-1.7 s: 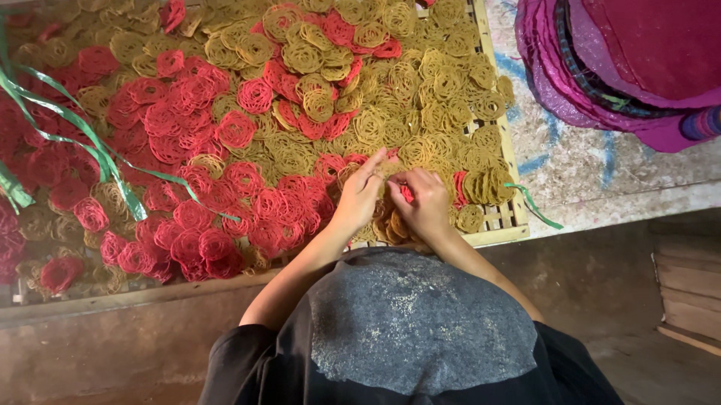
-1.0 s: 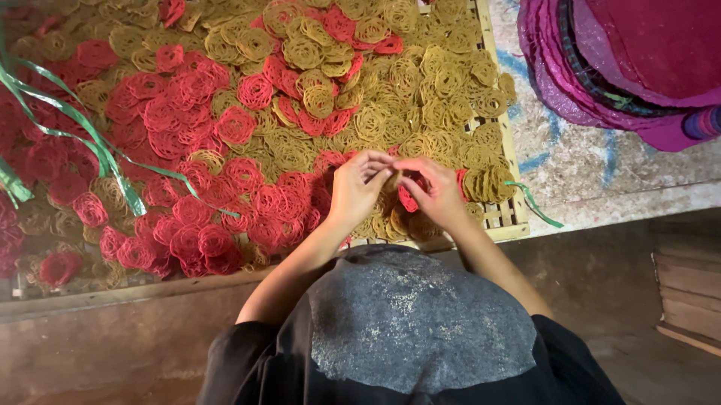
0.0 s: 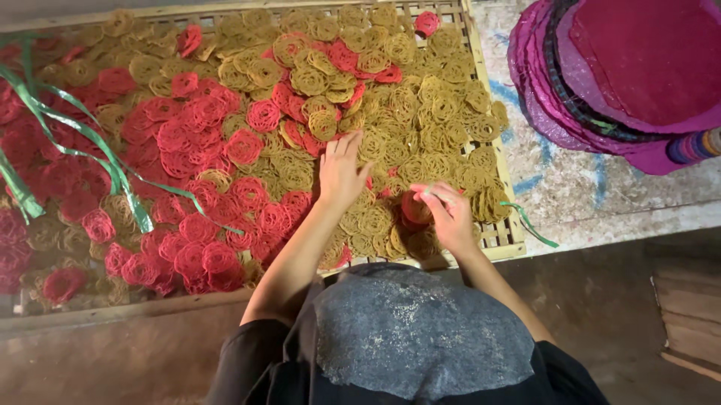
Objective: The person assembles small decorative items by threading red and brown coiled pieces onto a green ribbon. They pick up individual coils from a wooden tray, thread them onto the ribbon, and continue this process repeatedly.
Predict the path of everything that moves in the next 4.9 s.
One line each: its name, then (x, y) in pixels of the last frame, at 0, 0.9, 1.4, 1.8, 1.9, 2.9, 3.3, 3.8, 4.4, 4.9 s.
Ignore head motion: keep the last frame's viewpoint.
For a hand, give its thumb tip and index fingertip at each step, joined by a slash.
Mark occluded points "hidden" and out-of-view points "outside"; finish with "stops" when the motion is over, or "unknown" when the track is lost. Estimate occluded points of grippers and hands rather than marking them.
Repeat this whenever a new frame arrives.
green ribbon strung with red and brown coils: (416, 209) (412, 212) (410, 214) (411, 218) (411, 218) (411, 220) (405, 230) (408, 225) (413, 220) (411, 218)
brown coil: hidden (382, 172) (395, 179) (405, 194) (408, 194) hidden hidden hidden hidden hidden
brown coil: (322, 125) (322, 125) (322, 125) (322, 125) (322, 125) (331, 134) (364, 175) (376, 184) (385, 187) (392, 188)
left hand: (372, 164)/(361, 130) (376, 183)/(376, 173) (385, 190)/(389, 175) (397, 193)/(402, 184) (400, 196)/(404, 188) (334, 144)/(324, 136) (357, 178)/(355, 169) (365, 186)/(366, 178) (375, 190)/(370, 178) (387, 201)/(390, 181)
right hand: (426, 196)/(416, 191) (403, 193)/(405, 189) (399, 194)/(404, 191) (418, 187)/(413, 195) (422, 186)/(417, 197) (417, 199)/(407, 193) (413, 249)/(392, 238) (401, 263)/(396, 257) (402, 204)/(406, 204) (398, 203)/(404, 203)

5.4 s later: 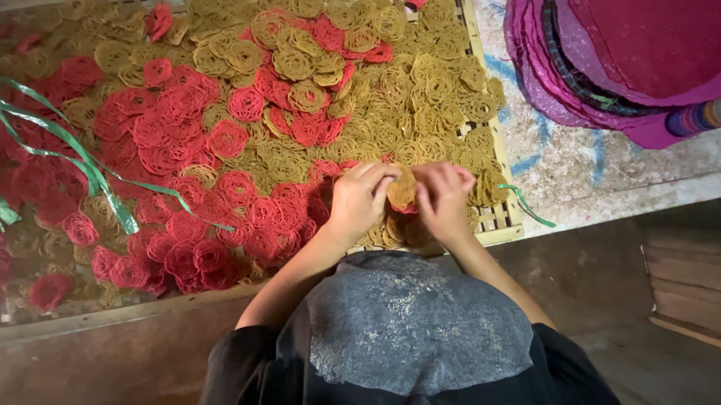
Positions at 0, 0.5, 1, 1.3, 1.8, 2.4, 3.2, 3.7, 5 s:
brown coil: (306, 96) (306, 96) (363, 140) (377, 162) (392, 177) (402, 194) hidden hidden hidden
brown coil: hidden hidden hidden hidden hidden hidden (357, 171) (372, 165) (397, 188)
left hand: (391, 179)/(395, 173) (347, 132)/(344, 108) (348, 145)/(350, 130) (367, 166)/(366, 151) (385, 176)/(391, 166) (397, 180)/(400, 177) (341, 169)/(348, 157) (361, 169)/(369, 153) (390, 182)/(395, 178)
right hand: (420, 184)/(420, 173) (405, 187)/(400, 187) (402, 179)/(401, 180) (397, 176)/(399, 177) (398, 184)/(401, 182) (402, 192)/(407, 181) (393, 188)/(392, 184) (390, 185)/(394, 185) (398, 193)/(403, 181)

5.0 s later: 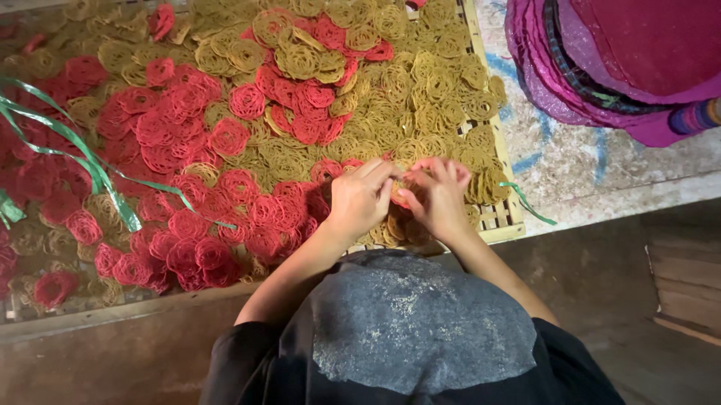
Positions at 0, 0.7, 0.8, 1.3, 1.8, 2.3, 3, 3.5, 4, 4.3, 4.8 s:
brown coil: (400, 186) (386, 190) (377, 164) (371, 160) (376, 163) (379, 164) (384, 167) (395, 182) (401, 190) (394, 199) hidden
left hand: (392, 179)/(397, 175) (372, 195)/(370, 182) (360, 180)/(366, 168) (357, 175)/(378, 154) (365, 181)/(381, 146) (369, 179)/(382, 144) (380, 182)/(391, 163) (385, 182)/(392, 172) (388, 183)/(385, 176) (371, 183)/(378, 166) (298, 171)/(289, 147)
right hand: (400, 191)/(406, 178) (415, 183)/(411, 181) (409, 186)/(406, 185) (395, 185)/(399, 186) (395, 182)/(399, 183) (394, 183)/(398, 183) (395, 181)/(400, 182) (398, 186)/(405, 184) (416, 188)/(415, 177) (401, 191)/(396, 187) (397, 186)/(392, 185)

